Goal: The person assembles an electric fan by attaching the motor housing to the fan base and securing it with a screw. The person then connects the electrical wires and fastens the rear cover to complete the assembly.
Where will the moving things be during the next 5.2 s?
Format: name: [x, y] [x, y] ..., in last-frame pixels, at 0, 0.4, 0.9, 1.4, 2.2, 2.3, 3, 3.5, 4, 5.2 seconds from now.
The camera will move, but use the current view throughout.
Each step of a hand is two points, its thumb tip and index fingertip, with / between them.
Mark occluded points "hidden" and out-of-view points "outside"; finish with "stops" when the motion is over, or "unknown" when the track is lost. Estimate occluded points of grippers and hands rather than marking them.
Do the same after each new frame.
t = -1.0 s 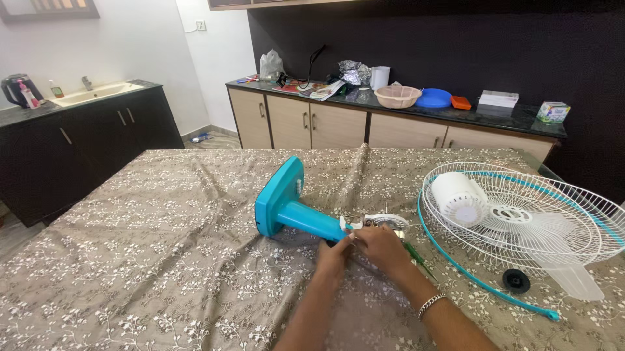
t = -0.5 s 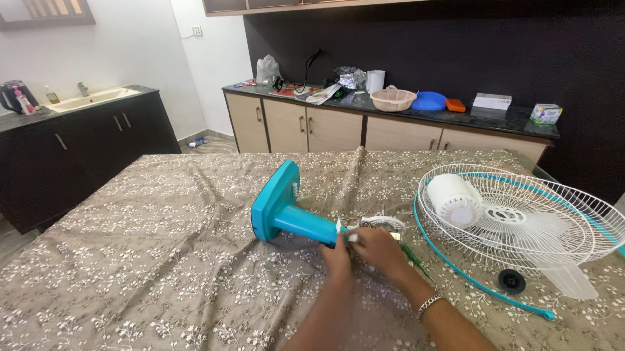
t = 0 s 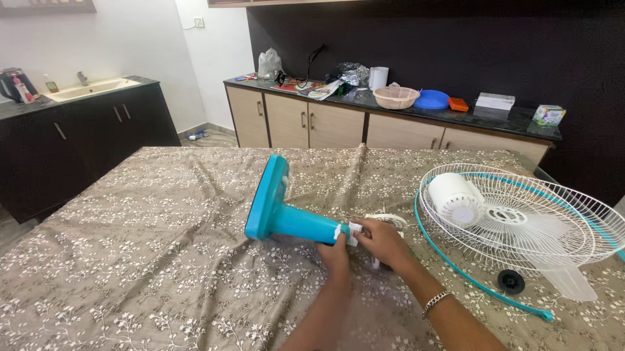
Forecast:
teal fan base and stand: [283, 216] [294, 201] [303, 195] [288, 209] [284, 211] [284, 210] [279, 215] [278, 233] [275, 216] [271, 224]
metal fan motor with white bracket: [384, 237] [384, 243] [391, 244] [386, 246] [394, 240] [395, 241] [391, 235] [374, 244] [378, 250] [387, 243]
left hand: [342, 230]/[326, 228] [349, 231]/[331, 219] [355, 230]/[330, 214] [350, 228]/[318, 220] [342, 237]/[329, 239] [342, 235]/[326, 236] [326, 220]/[336, 226] [330, 218]/[338, 224] [333, 223]/[338, 228] [322, 231]/[329, 231]
right hand: [354, 233]/[353, 220] [357, 242]/[360, 216] [361, 235]/[368, 215] [354, 233]/[365, 216] [351, 238]/[357, 219] [350, 238]/[356, 218] [347, 240]/[350, 225] [375, 204]/[374, 207] [387, 227]/[385, 214] [343, 232]/[338, 228]

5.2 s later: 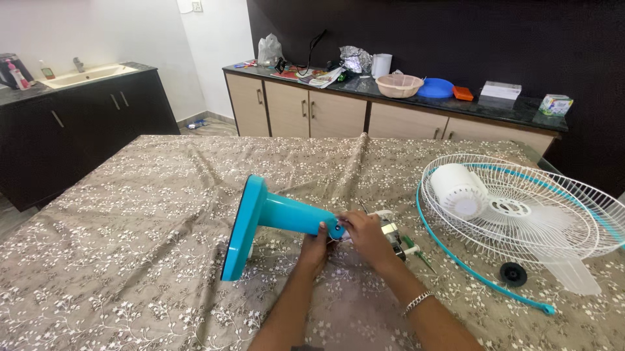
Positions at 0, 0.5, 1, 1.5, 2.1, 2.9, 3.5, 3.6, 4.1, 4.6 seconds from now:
right hand: [343, 224]/[338, 219] [344, 227]/[339, 222] [343, 229]/[339, 225] [335, 234]/[337, 227] [335, 234]/[342, 229] stops

